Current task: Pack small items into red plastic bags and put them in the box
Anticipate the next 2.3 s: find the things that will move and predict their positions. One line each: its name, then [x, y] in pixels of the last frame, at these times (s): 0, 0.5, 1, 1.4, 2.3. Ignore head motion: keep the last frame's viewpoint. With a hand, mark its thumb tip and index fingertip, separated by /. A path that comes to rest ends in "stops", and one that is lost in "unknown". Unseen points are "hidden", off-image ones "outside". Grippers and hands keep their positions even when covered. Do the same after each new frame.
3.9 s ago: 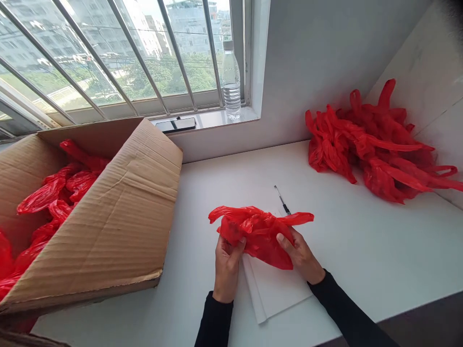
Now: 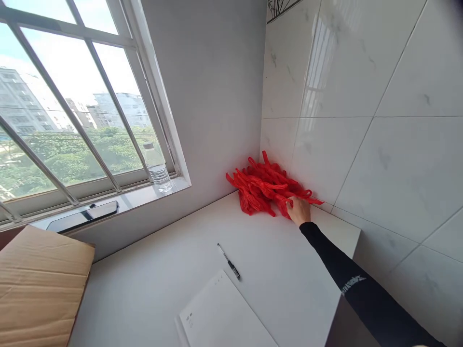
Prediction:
filled red plastic bag: [289, 204] [224, 292] [169, 337] [169, 334] [166, 325]
right hand: [284, 196]/[287, 197] [253, 249]/[246, 245] [201, 312]/[198, 302] [206, 304]/[204, 302] [203, 320]/[198, 300]

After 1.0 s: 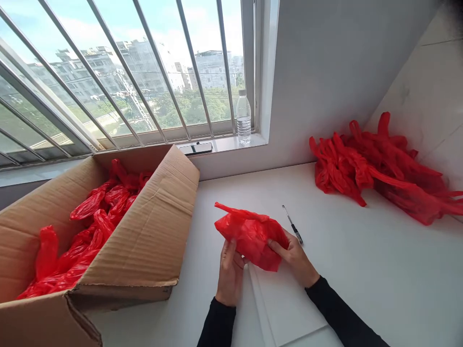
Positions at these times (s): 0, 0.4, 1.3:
left hand: [236, 236]/[241, 230] [226, 235]/[237, 227] [253, 244]/[245, 232]

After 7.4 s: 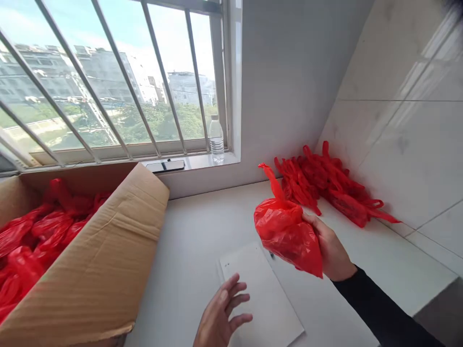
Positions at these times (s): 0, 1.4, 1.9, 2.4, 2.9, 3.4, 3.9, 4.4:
filled red plastic bag: [288, 232] [232, 295] [227, 307] [232, 305] [232, 286] [232, 271] [234, 265] [239, 266]
left hand: [228, 292]/[243, 279] [217, 301]/[220, 283] [215, 313]/[218, 289] [221, 324]/[221, 295] [219, 297]/[217, 273] [220, 276]/[220, 260] [222, 270]/[213, 252] [220, 277]/[208, 266]
right hand: [300, 213]/[291, 217] [247, 284]/[237, 280] [246, 298]/[234, 291] [246, 293]/[237, 284] [248, 270]/[238, 261] [249, 255]/[239, 249] [251, 257]/[239, 250] [249, 265]/[243, 259]

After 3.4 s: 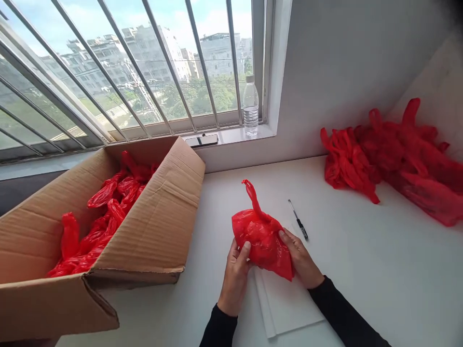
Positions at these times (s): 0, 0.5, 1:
left hand: [251, 244]/[250, 229] [253, 239]/[244, 222] [251, 244]/[239, 232]
right hand: [280, 230]/[269, 223] [283, 233]/[270, 224] [281, 240]/[274, 233]

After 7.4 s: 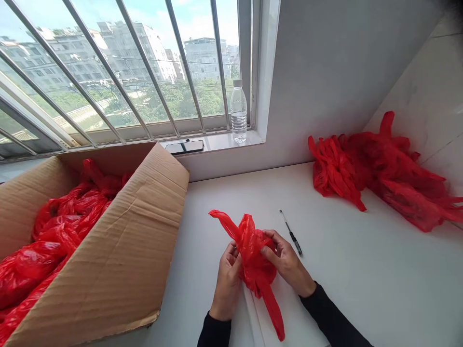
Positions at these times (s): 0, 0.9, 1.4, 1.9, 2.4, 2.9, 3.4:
knotted red plastic bag: [254, 256] [257, 240] [253, 242] [254, 243] [251, 244] [258, 245] [258, 240]
left hand: [246, 250]/[247, 236] [254, 257]/[254, 243] [250, 257]/[251, 244] [261, 264]/[255, 248] [258, 260]/[256, 254] [261, 265]/[257, 253] [251, 257]/[247, 241]
right hand: [262, 245]/[258, 239] [275, 233]/[268, 231] [272, 236]/[267, 234] [271, 237]/[265, 233] [269, 242]/[260, 235] [269, 241]/[267, 237] [272, 239]/[267, 234]

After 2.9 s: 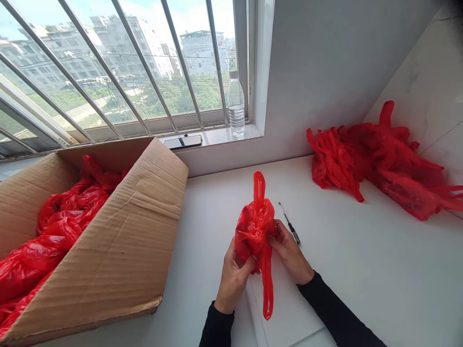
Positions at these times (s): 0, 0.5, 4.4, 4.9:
filled red plastic bag: [331, 167] [331, 167] [331, 156] [323, 158]
left hand: [259, 253]/[255, 243] [249, 246]/[245, 232] unknown
right hand: [266, 230]/[264, 227] [269, 229]/[264, 225] [306, 169]/[310, 167] [304, 174]/[308, 172]

